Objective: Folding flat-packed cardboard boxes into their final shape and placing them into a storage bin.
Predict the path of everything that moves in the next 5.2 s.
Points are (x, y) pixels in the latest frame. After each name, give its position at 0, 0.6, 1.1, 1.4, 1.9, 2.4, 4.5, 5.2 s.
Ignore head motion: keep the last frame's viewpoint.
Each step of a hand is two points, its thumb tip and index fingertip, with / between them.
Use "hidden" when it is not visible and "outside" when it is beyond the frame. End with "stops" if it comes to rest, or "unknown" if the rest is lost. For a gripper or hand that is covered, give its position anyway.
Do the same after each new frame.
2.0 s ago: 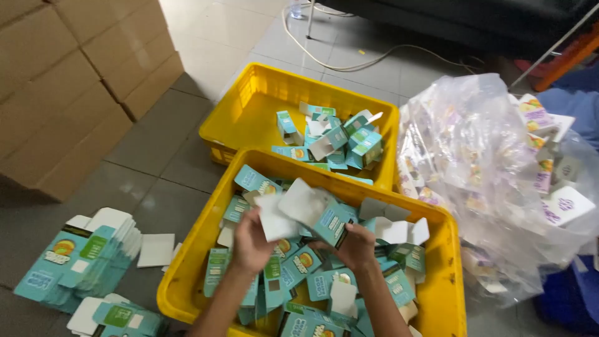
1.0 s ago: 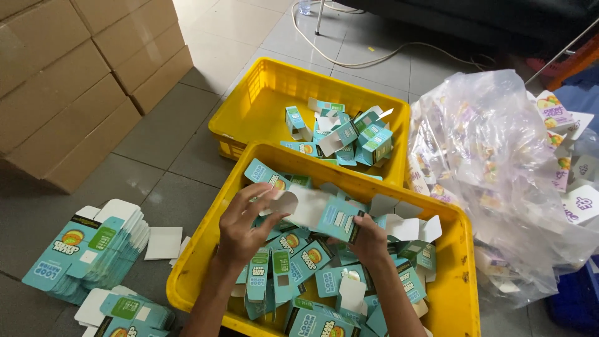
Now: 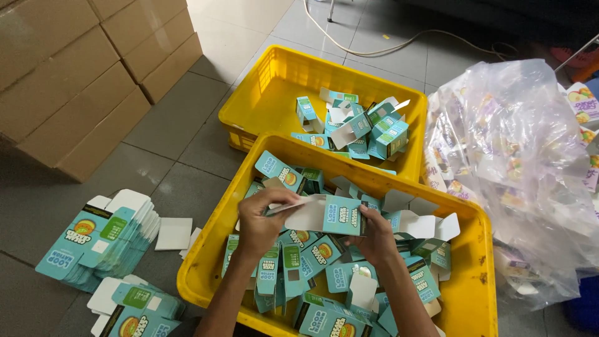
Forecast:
teal cardboard box: (335, 215) (345, 207) (345, 206) (346, 204) (346, 205) (344, 210) (331, 204) (325, 193)
white card insert: (288, 206) (289, 199) (303, 199) (313, 203) (307, 209) (304, 204) hidden hidden
left hand: (305, 205)/(298, 203) (288, 200)/(306, 187) (297, 200)/(311, 184) (297, 208)/(318, 201) (309, 221)/(306, 187) (303, 218)/(303, 191) (309, 205)/(309, 198) (314, 196)/(322, 188)
right hand: (365, 204)/(349, 210) (379, 197)/(359, 204) (377, 196)/(358, 203) (377, 195)/(360, 202) (378, 198)/(363, 201) (374, 205)/(358, 201) unknown

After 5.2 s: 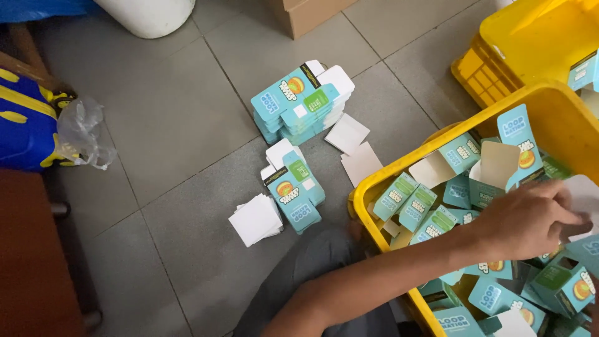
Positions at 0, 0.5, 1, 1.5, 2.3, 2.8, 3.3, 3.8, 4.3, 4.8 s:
teal cardboard box: (585, 234) outside outside outside outside (585, 330) outside (544, 311) (556, 294) outside
left hand: (561, 225)/(583, 226) (304, 242)/(303, 220) (250, 255)/(258, 236) (257, 266)/(258, 261) (528, 329)/(554, 312) outside/(526, 319) outside/(523, 325) (496, 294)/(516, 291) (496, 270)/(508, 276) (354, 169)/(364, 146)

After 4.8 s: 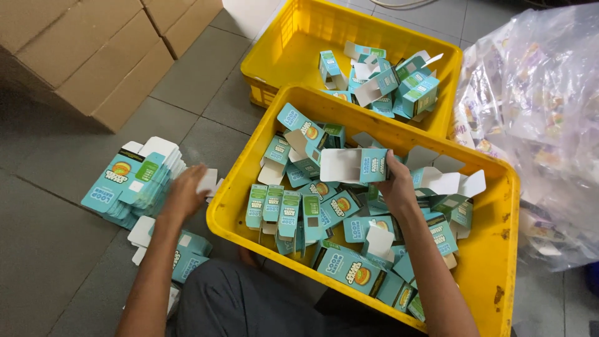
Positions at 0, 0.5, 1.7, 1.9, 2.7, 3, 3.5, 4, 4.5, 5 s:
teal cardboard box: (363, 166) (364, 166) (361, 158) (352, 211) (384, 86) stops
white card insert: hidden (202, 177) (262, 172) (264, 173) (267, 172) (269, 171) (283, 177) (295, 187) (304, 181) hidden
teal cardboard box: (339, 208) (339, 208) (339, 208) (339, 208) (339, 208) (339, 208) (350, 183) (346, 177) (342, 180) (336, 189)
left hand: (207, 192)/(205, 171) (206, 190)/(211, 191) (264, 164)/(274, 156) (260, 164)/(272, 153) (242, 153)/(276, 159) (248, 153)/(279, 158) (276, 162)/(287, 169) (292, 170)/(297, 166) (313, 198)/(312, 175) (322, 214)/(314, 168)
right hand: (391, 149)/(372, 146) (394, 150)/(374, 148) (392, 154)/(380, 149) (376, 178)/(366, 172) (352, 228)/(337, 196) (349, 229)/(339, 197) (355, 201)/(360, 167) (348, 203)/(350, 168) (346, 200)/(347, 172) (340, 200)/(339, 178)

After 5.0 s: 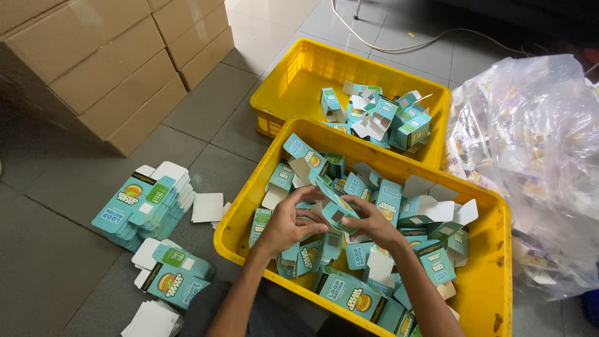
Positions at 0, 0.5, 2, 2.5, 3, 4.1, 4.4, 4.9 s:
teal cardboard box: (338, 208) (334, 205) (339, 208) (344, 196) (346, 196) (348, 202) (345, 202) (343, 209)
left hand: (326, 229)/(318, 188) (328, 225)/(324, 192) (303, 196)/(300, 190) (309, 202)/(300, 190) (318, 212)/(305, 196) (325, 214)/(328, 199) (319, 209)/(318, 202) (317, 212)/(322, 208)
right hand: (342, 219)/(340, 198) (339, 210)/(331, 200) (339, 222)/(346, 189) (341, 209)/(356, 187) (347, 202)/(359, 189) (352, 200)/(359, 198) (351, 201)/(353, 199) (348, 206)/(348, 207)

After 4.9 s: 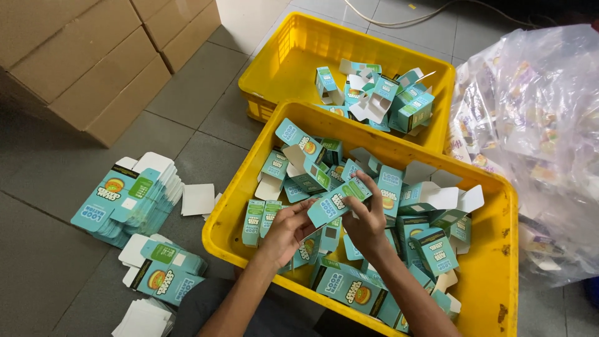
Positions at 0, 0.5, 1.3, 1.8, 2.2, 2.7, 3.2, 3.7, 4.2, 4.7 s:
teal cardboard box: (339, 201) (334, 203) (333, 209) (337, 209) (336, 199) (328, 214) (331, 215) (331, 215) (325, 209) (333, 202)
left hand: (311, 205)/(317, 200) (316, 209)/(321, 186) (318, 221)/(327, 177) (328, 224)/(330, 177) (324, 225)/(321, 192) (337, 214)/(317, 187) (331, 212)/(322, 189) (335, 218)/(327, 191) (331, 210)/(323, 193) (329, 211)/(325, 213)
right hand: (344, 198)/(345, 199) (343, 197)/(339, 200) (341, 203)/(336, 207) (343, 203)/(341, 206) (330, 212)/(346, 194) (317, 225)/(327, 197) (320, 225)/(329, 194) (332, 219)/(330, 192) (316, 214)/(326, 194) (320, 209)/(338, 190)

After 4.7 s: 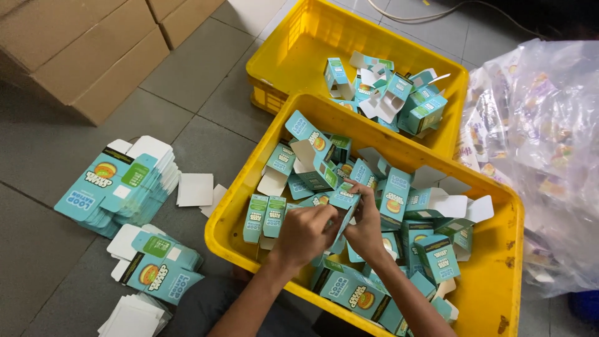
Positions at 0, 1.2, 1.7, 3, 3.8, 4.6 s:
teal cardboard box: (344, 206) (346, 199) (347, 196) (351, 212) (332, 206) (328, 211)
left hand: (342, 216)/(336, 218) (332, 211)/(337, 211) (336, 211)/(334, 217) (325, 233)/(335, 216) (317, 209)/(324, 203) (327, 223)/(323, 226)
right hand: (329, 212)/(350, 193) (352, 204)/(358, 187) (355, 203)/(357, 189) (351, 204)/(356, 208) (328, 215)/(351, 184) (327, 220)/(336, 197)

